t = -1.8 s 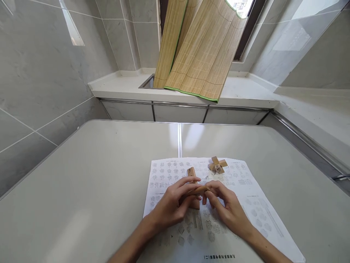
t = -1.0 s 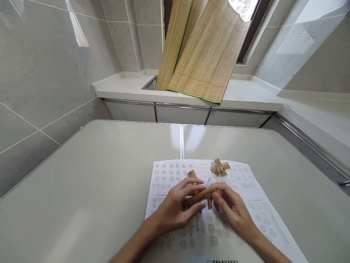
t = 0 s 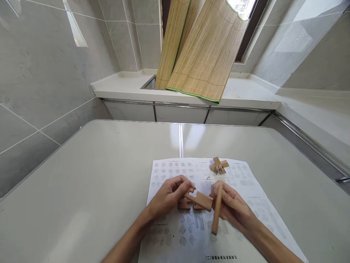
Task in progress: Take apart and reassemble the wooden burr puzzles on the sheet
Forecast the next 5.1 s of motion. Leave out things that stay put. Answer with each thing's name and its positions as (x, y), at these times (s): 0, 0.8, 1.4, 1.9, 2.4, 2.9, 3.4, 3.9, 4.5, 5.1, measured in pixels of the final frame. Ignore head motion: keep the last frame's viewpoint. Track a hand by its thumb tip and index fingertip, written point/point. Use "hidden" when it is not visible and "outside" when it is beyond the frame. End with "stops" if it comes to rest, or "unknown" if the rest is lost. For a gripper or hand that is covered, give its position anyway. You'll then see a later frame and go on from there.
flat wooden plank with closed slot: (218, 208) (212, 186) (212, 186) (198, 195) (199, 197) (197, 198) (195, 197) (176, 177) (170, 166) (170, 166)
flat wooden plank with narrow notch: (199, 198) (193, 187) (193, 188) (181, 177) hidden hidden hidden hidden (155, 174) (155, 174)
flat wooden plank with C-shaped notch: (190, 205) (190, 205) (193, 202) (187, 184) (190, 194) (189, 198) (187, 200) (171, 179) (162, 170) (162, 170)
pale C-shaped wooden block: (220, 166) (220, 166) (220, 166) (220, 166) (220, 166) (220, 166) (220, 166) (220, 166) (220, 166) (210, 174)
pale notched wooden block: (220, 166) (220, 166) (220, 166) (220, 166) (220, 166) (220, 166) (220, 166) (220, 166) (220, 166) (210, 174)
pale notched wooden block: (220, 166) (220, 166) (220, 166) (220, 166) (220, 166) (220, 166) (220, 166) (220, 166) (220, 166) (210, 176)
left hand: (191, 180)/(191, 191) (187, 184)/(189, 188) (199, 209)/(201, 187) (186, 181)/(184, 171) (206, 217)/(198, 178) (208, 224)/(203, 181) (205, 222)/(204, 182) (185, 189)/(179, 165) (190, 190)/(191, 176) (198, 190)/(195, 177)
right hand: (221, 190)/(218, 197) (220, 176)/(219, 186) (221, 176)/(220, 187) (208, 185)/(209, 193) (204, 186)/(202, 186) (203, 189)/(200, 186) (203, 191)/(199, 186) (203, 191)/(200, 188) (223, 168)/(213, 174) (210, 181)/(210, 197)

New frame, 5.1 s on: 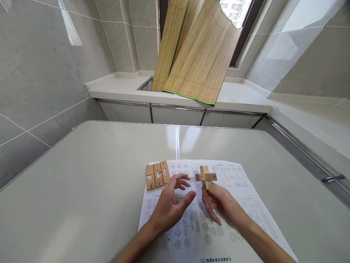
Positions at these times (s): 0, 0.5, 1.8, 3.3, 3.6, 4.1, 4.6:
pale C-shaped wooden block: (206, 177) (198, 201) (194, 194) (187, 186) (190, 180) (174, 176) (184, 191)
pale notched wooden block: (206, 177) (197, 198) (194, 192) (196, 184) (188, 198) (184, 187) (184, 187)
pale notched wooden block: (206, 178) (199, 202) (196, 197) (201, 188) (196, 199) (197, 182) (198, 186)
left hand: (194, 193)/(191, 180) (201, 214)/(205, 189) (202, 213)/(196, 179) (189, 191)/(190, 188) (185, 187)/(187, 187) (173, 180)/(171, 185) (185, 199)/(183, 199)
right hand: (206, 184)/(206, 200) (199, 209)/(198, 228) (202, 197)/(197, 194) (202, 192)/(197, 193) (198, 201)/(193, 200) (201, 188)/(203, 192) (200, 195)/(208, 199)

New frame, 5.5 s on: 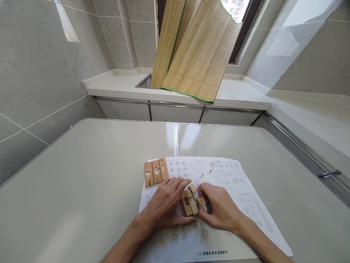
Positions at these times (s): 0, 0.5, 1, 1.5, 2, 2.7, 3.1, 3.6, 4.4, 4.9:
flat wooden plank with closed slot: (164, 169) (164, 169) (164, 169) (164, 169) (164, 169) (165, 168) (167, 167) (175, 168) (199, 178) (199, 179)
flat wooden plank with narrow notch: (149, 174) (149, 174) (149, 174) (149, 174) (149, 174) (149, 171) (154, 171) (161, 172) (184, 182) (184, 182)
flat wooden plank with C-shaped notch: (156, 172) (156, 172) (156, 172) (156, 172) (156, 172) (158, 169) (161, 169) (169, 171) (191, 180) (191, 180)
pale C-shaped wooden block: (186, 205) (181, 207) (176, 202) (148, 209) (149, 205) (149, 205) (149, 205) (149, 205) (156, 205) (151, 182)
pale notched wooden block: (191, 202) (187, 204) (183, 201) (156, 206) (156, 203) (156, 203) (156, 203) (156, 203) (163, 201) (157, 179)
pale notched wooden block: (197, 196) (191, 200) (188, 200) (162, 203) (163, 202) (163, 202) (163, 202) (163, 202) (163, 188) (163, 179)
left hand: (193, 220)/(193, 185) (193, 214)/(194, 191) (185, 208)/(190, 190) (160, 214)/(165, 192) (149, 182)/(148, 171) (161, 181)/(157, 161) (169, 179)/(165, 158) (174, 184)/(174, 160) (170, 212)/(169, 179) (163, 187)/(159, 169)
right hand: (203, 206)/(205, 203) (198, 211)/(200, 210) (196, 206)/(196, 207) (196, 201)/(194, 203) (196, 200)/(194, 204) (195, 199)/(193, 202) (195, 198)/(193, 201) (195, 199)/(192, 202) (201, 184)/(200, 189) (200, 186)/(199, 190)

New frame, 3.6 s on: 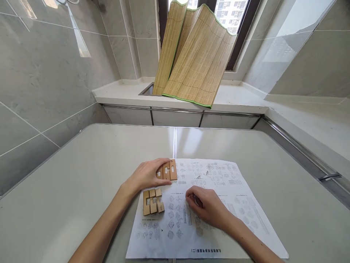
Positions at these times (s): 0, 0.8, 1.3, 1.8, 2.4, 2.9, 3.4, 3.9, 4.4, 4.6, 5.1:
flat wooden plank with closed slot: (173, 169) (195, 179) (196, 179) (195, 179) (196, 183) (198, 182) (206, 175) (207, 179) (205, 180) (205, 181) (199, 186)
flat wooden plank with narrow notch: (160, 172) (180, 182) (180, 182) (180, 182) (177, 185) (177, 184) (179, 177) (193, 188) (191, 188) (190, 189) (187, 190)
flat wooden plank with C-shaped notch: (166, 171) (187, 180) stops
pale C-shaped wooden block: (146, 203) (153, 202) (150, 181) (150, 176) (150, 170) stops
pale notched wooden block: (153, 202) (160, 198) (155, 178) (157, 175) (154, 167) stops
pale notched wooden block: (160, 201) (159, 187) (159, 177) (161, 173) (153, 165) stops
left hand: (171, 183)/(172, 161) (166, 210)/(166, 178) (161, 187)/(158, 170) (169, 182)/(169, 163) (178, 197)/(185, 174) (176, 189)/(174, 188) (176, 178)/(174, 190) (187, 186)/(183, 200) (184, 186)/(180, 199) (184, 186)/(179, 198) (185, 185)/(183, 199)
right hand: (190, 199)/(188, 201) (196, 184)/(196, 188) (195, 185)/(194, 189) (196, 184)/(195, 189) (192, 193)/(191, 171) (194, 191)/(196, 169) (208, 180)/(202, 167) (217, 187)/(199, 171) (211, 195)/(197, 169) (210, 197)/(197, 170) (202, 202)/(194, 174)

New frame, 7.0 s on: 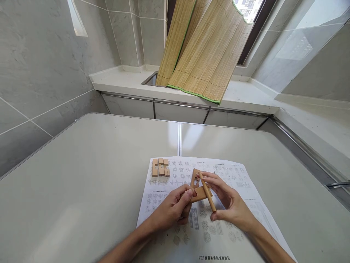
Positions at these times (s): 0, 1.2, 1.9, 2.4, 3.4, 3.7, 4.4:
flat wooden plank with closed slot: (207, 192) (202, 197) (203, 197) (203, 197) (194, 181) (197, 183) (205, 196)
flat wooden plank with narrow notch: (196, 195) (200, 196) (201, 197) (201, 197) (191, 182) (195, 185) (198, 196)
flat wooden plank with C-shaped notch: (195, 179) (195, 179) (195, 179) (195, 179) (195, 179) (204, 181) (216, 187)
left hand: (196, 191)/(191, 201) (199, 193)/(197, 205) (199, 194)/(201, 204) (199, 193)/(199, 204) (192, 187)/(194, 190) (195, 189)/(198, 194) (200, 198)/(199, 208)
right hand: (210, 220)/(203, 180) (204, 222)/(198, 178) (206, 224)/(198, 180) (206, 224)/(198, 180) (194, 199)/(197, 170) (199, 189)/(202, 170) (225, 201)/(211, 170)

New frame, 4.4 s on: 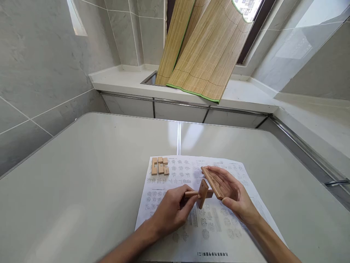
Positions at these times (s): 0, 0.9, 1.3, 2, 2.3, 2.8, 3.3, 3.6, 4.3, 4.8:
flat wooden plank with closed slot: (203, 194) (201, 194) (201, 190) (202, 190) (202, 185) (223, 163) (233, 160) (236, 161) (238, 160) hidden
flat wooden plank with narrow notch: (197, 194) (196, 190) (194, 189) (196, 192) (201, 188) (224, 165) (232, 163) (235, 163) (237, 162) hidden
flat wooden plank with C-shaped notch: (212, 183) (203, 190) (200, 196) (199, 197) (203, 192) (224, 165) (233, 163) (236, 163) stops
pale C-shaped wooden block: (154, 166) (154, 166) (154, 166) (154, 166) (154, 166) (154, 166) (154, 166) (154, 167) (155, 168) (167, 181)
pale notched wooden block: (160, 165) (160, 165) (160, 165) (160, 165) (160, 165) (160, 165) (160, 165) (159, 166) (160, 165) (173, 178)
pale notched wooden block: (166, 166) (166, 166) (166, 166) (166, 166) (166, 166) (166, 166) (166, 166) (164, 167) (165, 164) (178, 178)
left hand: (198, 196)/(198, 206) (196, 194)/(198, 201) (192, 190)/(194, 188) (192, 203)/(197, 178) (192, 203)/(195, 175) (191, 204)/(201, 193) (172, 177)/(179, 176) (168, 172)/(163, 157) (168, 172)/(163, 153) (180, 190)/(180, 164)
right hand: (223, 198)/(210, 169) (208, 210)/(198, 179) (203, 218)/(196, 181) (202, 218)/(198, 180) (209, 205)/(202, 177) (223, 167)/(229, 162) (230, 165)/(239, 161) (233, 163)/(240, 161) (237, 165)/(249, 157) (230, 172)/(232, 165)

